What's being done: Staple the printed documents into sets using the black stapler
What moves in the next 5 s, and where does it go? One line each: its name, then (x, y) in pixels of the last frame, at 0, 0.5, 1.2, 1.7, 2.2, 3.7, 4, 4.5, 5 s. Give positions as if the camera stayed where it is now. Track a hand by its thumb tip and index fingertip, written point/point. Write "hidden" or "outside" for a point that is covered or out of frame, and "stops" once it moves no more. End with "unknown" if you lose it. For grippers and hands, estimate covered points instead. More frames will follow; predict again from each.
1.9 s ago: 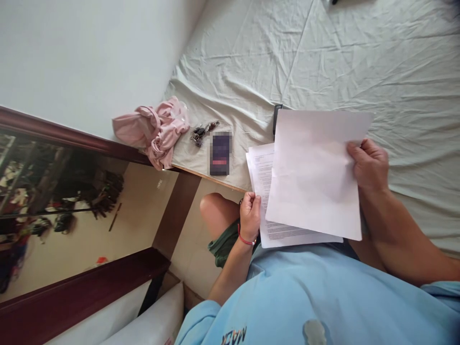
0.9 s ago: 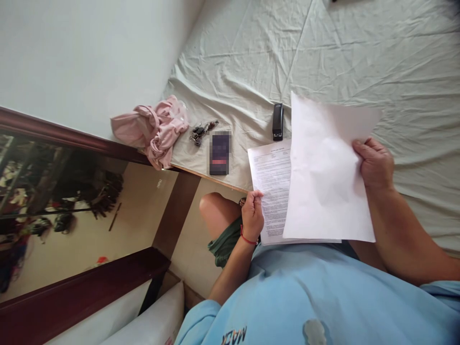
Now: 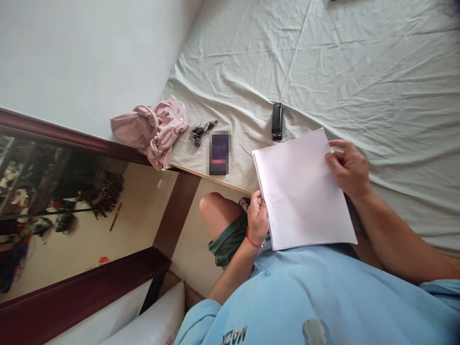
stack of printed documents: (304, 193) (304, 192) (300, 193) (302, 196) (303, 203) (306, 208) stops
left hand: (266, 196)/(266, 191) (269, 194)/(271, 198) (271, 194)/(271, 187) (281, 189)/(282, 188) (271, 183)/(278, 181) (269, 183)/(271, 196) (269, 182)/(271, 196) (268, 182)/(272, 195) (266, 183)/(269, 197)
right hand: (326, 155)/(327, 147) (326, 155)/(325, 148) (319, 160)/(319, 161) (324, 147)/(319, 116) (288, 155)/(286, 160) (283, 162)/(272, 155) (284, 159)/(277, 157) (286, 159)/(282, 162) (291, 150)/(283, 153)

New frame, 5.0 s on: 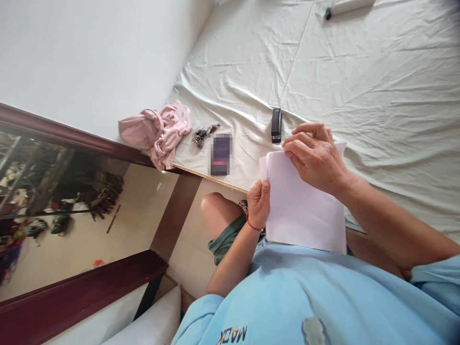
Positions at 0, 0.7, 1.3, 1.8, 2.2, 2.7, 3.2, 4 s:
left hand: (265, 181)/(268, 196) (270, 181)/(271, 194) (262, 176)/(274, 177) (263, 169)/(275, 169) (262, 161)/(271, 162) (262, 162)/(273, 164) (273, 169)/(280, 177) (286, 174)/(286, 179)
right hand: (289, 150)/(281, 154) (285, 150)/(276, 151) (280, 150)/(276, 156) (279, 147)/(273, 150) (279, 145)/(274, 151) (280, 144)/(276, 148) (280, 143)/(271, 139) (271, 154)/(267, 153)

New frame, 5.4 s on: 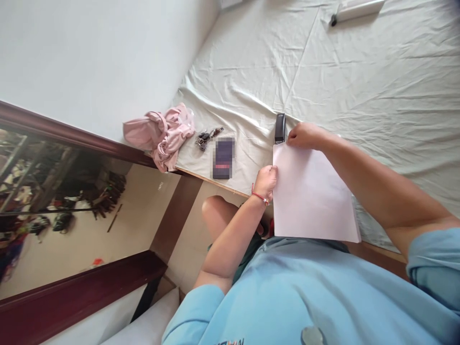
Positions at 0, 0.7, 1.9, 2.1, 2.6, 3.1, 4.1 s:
stack of printed documents: (313, 192) (311, 188) (299, 199) (296, 197) (304, 184) (306, 183) (304, 188)
left hand: (280, 165)/(278, 172) (280, 164)/(279, 170) (259, 185)/(259, 195) (257, 183)/(258, 193) (275, 203)/(276, 210) stops
right hand: (291, 144)/(291, 148) (294, 140)/(278, 141) unknown

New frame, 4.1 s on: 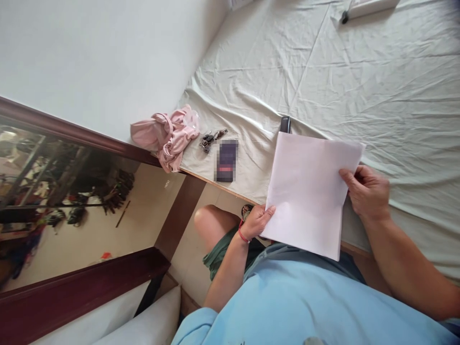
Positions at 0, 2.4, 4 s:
stack of printed documents: (309, 195) (295, 193) (293, 194)
right hand: (340, 170)/(342, 171) (365, 234)/(345, 234) (360, 227)/(341, 219)

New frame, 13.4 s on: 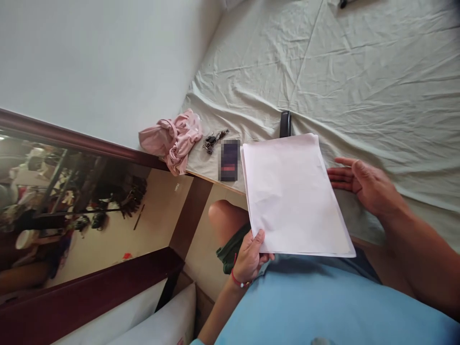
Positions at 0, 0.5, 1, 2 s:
stack of printed documents: (291, 196) (309, 199) (307, 203) (314, 206)
left hand: (266, 229)/(270, 234) (272, 216)/(271, 209) (277, 200)/(277, 196) (277, 185)/(281, 187)
right hand: (351, 161)/(333, 161) (324, 190)/(322, 186) (322, 181)/(315, 179) (288, 154)/(294, 162)

